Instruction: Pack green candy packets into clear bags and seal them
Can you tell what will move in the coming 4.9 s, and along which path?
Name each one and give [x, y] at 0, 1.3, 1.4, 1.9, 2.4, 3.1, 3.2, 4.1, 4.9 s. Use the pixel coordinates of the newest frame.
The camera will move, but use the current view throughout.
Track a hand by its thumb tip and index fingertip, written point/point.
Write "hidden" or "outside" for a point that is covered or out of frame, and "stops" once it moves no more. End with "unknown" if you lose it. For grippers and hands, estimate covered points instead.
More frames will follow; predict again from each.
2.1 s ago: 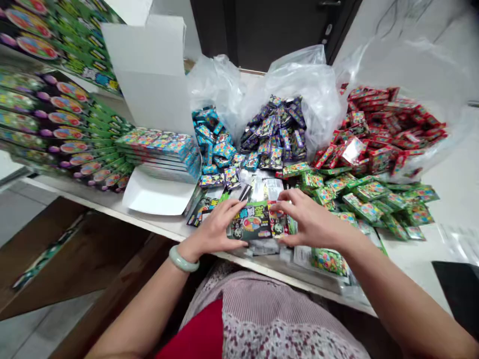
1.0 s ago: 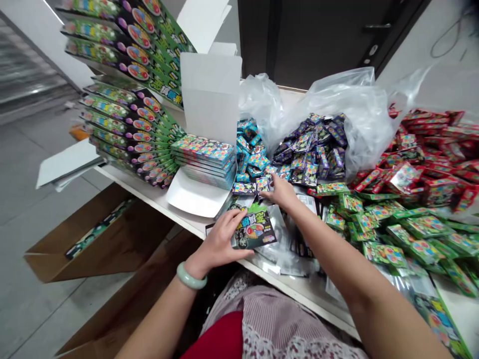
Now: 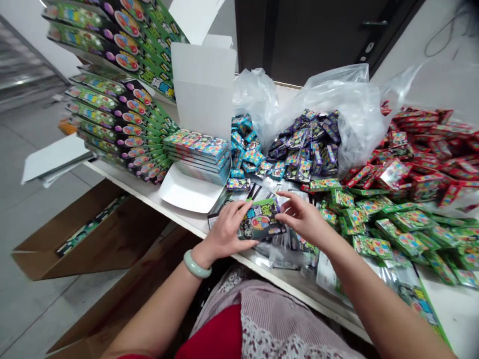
green and black printed candy pouch: [260, 220] [244, 216] [247, 221] [261, 224] [268, 226] [291, 266] [293, 269] stops
blue candy packet: hidden [288, 207] [287, 212] [301, 217] [303, 218] [298, 229] [296, 233] [298, 240] [298, 239]
left hand: [256, 241]/[252, 201] [242, 236]/[238, 198] [245, 241]/[243, 202] [255, 247]/[260, 206] [264, 248]/[263, 208] [284, 251]/[282, 222] [283, 240]/[285, 227] [294, 234]/[289, 235] [290, 233]/[289, 236]
right hand: [279, 215]/[276, 196] [289, 196]/[290, 193] [291, 199]/[289, 194] [302, 231]/[297, 201] [287, 242]/[289, 215] [312, 244]/[316, 230] [312, 244]/[308, 235] [307, 240]/[312, 244] [314, 250]/[310, 245]

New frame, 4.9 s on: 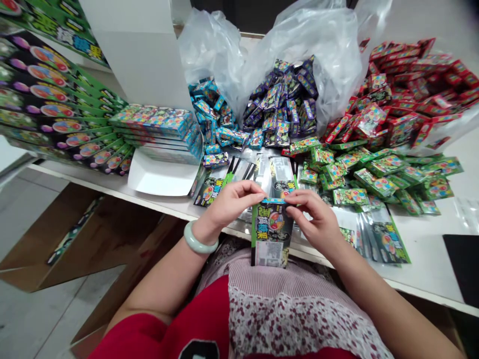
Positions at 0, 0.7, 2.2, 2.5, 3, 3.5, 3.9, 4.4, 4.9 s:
green and black printed candy pouch: [271, 233] [271, 233] [281, 229] [276, 230] [274, 229] [273, 228] [272, 235] [144, 106] [142, 106]
blue candy packet: [274, 201] [272, 202] [291, 196] [286, 196] [277, 196] [269, 196] [278, 206] hidden hidden
left hand: [265, 197]/[265, 201] [266, 211]/[266, 190] [276, 200]/[277, 199] [272, 200]/[274, 200] [280, 202]/[274, 199] [276, 201]/[269, 193] [271, 228]/[267, 214] [146, 121]/[158, 107] [269, 187]/[264, 179]
right hand: [291, 209]/[286, 205] [294, 211]/[289, 208] [315, 202]/[316, 207] [281, 194]/[286, 199] [278, 193]/[285, 198] [279, 194]/[284, 197] [278, 202]/[278, 206] [263, 204]/[264, 207] [281, 191]/[283, 182]

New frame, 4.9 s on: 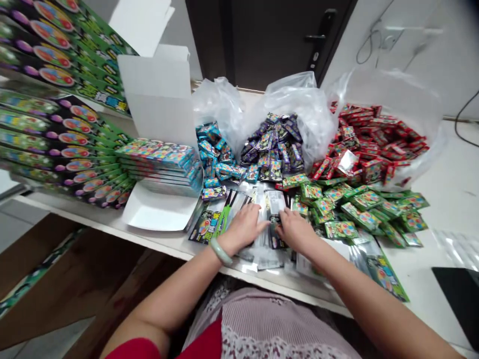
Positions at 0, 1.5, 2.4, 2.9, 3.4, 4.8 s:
green and black printed candy pouch: [274, 221] [264, 219] [277, 243] [271, 261] [283, 272] [282, 281]
left hand: [266, 222]/[262, 213] [259, 205]/[263, 194] [268, 246]/[268, 228] [263, 225]/[261, 209] [272, 237]/[269, 216] [272, 241]/[278, 240]
right hand: [278, 225]/[280, 215] [300, 199]/[299, 180] [287, 254]/[286, 246] [280, 275]/[285, 268] [300, 242]/[306, 216] [301, 242]/[298, 243]

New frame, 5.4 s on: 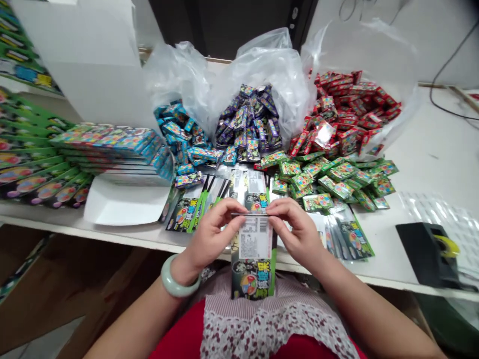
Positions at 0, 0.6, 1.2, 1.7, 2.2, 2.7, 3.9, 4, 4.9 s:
green and black printed candy pouch: [254, 255] [255, 248] [257, 248] [253, 257] [254, 254] [222, 206] [236, 207] [235, 201] [250, 208]
green candy packet: hidden hidden hidden hidden hidden [305, 180] [303, 180] [300, 180] [276, 206]
left hand: [243, 219]/[247, 213] [240, 208]/[241, 208] [249, 210]/[250, 209] [248, 212]/[251, 216] [251, 215]/[248, 205] [194, 183]/[192, 178] [227, 219]/[240, 191] [231, 215]/[238, 183] [249, 226]/[250, 188]
right hand: [272, 220]/[268, 220] [299, 207]/[294, 206] [299, 207]/[300, 211] [253, 209]/[261, 216] [250, 212]/[254, 212] [305, 177]/[305, 174] [308, 195]/[299, 167] [310, 193]/[292, 168] [277, 220]/[265, 183]

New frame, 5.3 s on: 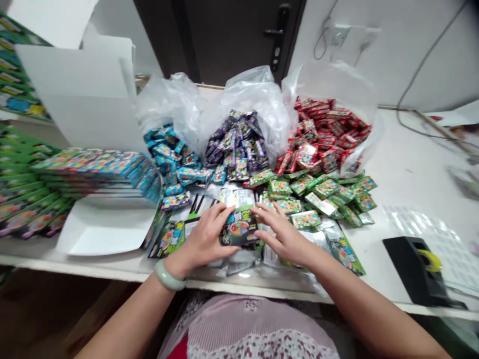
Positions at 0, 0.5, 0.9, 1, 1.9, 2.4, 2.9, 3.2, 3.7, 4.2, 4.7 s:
green and black printed candy pouch: [239, 226] [226, 222] [225, 222] [227, 223] [235, 225] [222, 221] [210, 220] [200, 219] [199, 226] [200, 229] [219, 235]
red candy packet: hidden [302, 155] [304, 154] [304, 153] [259, 219] hidden hidden hidden hidden hidden hidden
purple candy packet: hidden hidden hidden hidden hidden hidden [248, 153] [253, 176] [238, 208] [243, 209] [240, 228]
left hand: [236, 246]/[236, 206] [224, 236]/[223, 203] [224, 236]/[222, 203] [224, 237]/[223, 204] [234, 245]/[229, 206] [224, 241]/[215, 204] [215, 241]/[203, 204] [207, 238]/[193, 203] [206, 244]/[193, 209] [205, 247]/[194, 211] [217, 258]/[211, 216]
right hand: [260, 231]/[250, 210] [295, 166]/[308, 145] [295, 165]/[309, 144] [294, 164]/[308, 145] [253, 207]/[251, 201] [245, 203]/[240, 205] [250, 158]/[251, 149] [259, 173]/[258, 174] [256, 209]/[246, 211] [241, 219]/[241, 194] [244, 242]/[221, 218]

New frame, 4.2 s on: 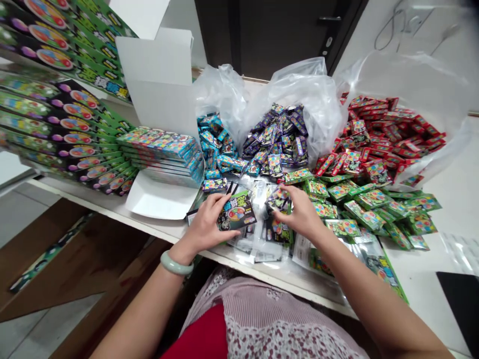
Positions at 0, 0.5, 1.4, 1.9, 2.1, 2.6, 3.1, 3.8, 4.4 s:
green and black printed candy pouch: [237, 211] [254, 220] [215, 215] [231, 211] [236, 217] [249, 221] [254, 223] [262, 261] [260, 265]
purple candy packet: [278, 201] [276, 218] hidden hidden hidden hidden hidden hidden hidden
blue candy packet: [228, 165] [228, 165] [228, 164] [270, 199] [273, 199] [278, 220] [281, 215] [271, 222] [271, 229]
left hand: [239, 229]/[235, 194] [249, 241]/[249, 201] [220, 234]/[210, 197] [233, 230]/[226, 194] [238, 236]/[234, 200] [248, 244]/[248, 202] [254, 245]/[251, 206] [261, 246]/[253, 214] [256, 254]/[256, 222]
right hand: [275, 210]/[277, 186] [278, 232]/[261, 205] [238, 165]/[233, 160] [272, 213]/[272, 201] [278, 219]/[267, 189] [281, 235]/[268, 204] [270, 235]/[270, 200] [276, 236]/[269, 221] [275, 243]/[271, 230]

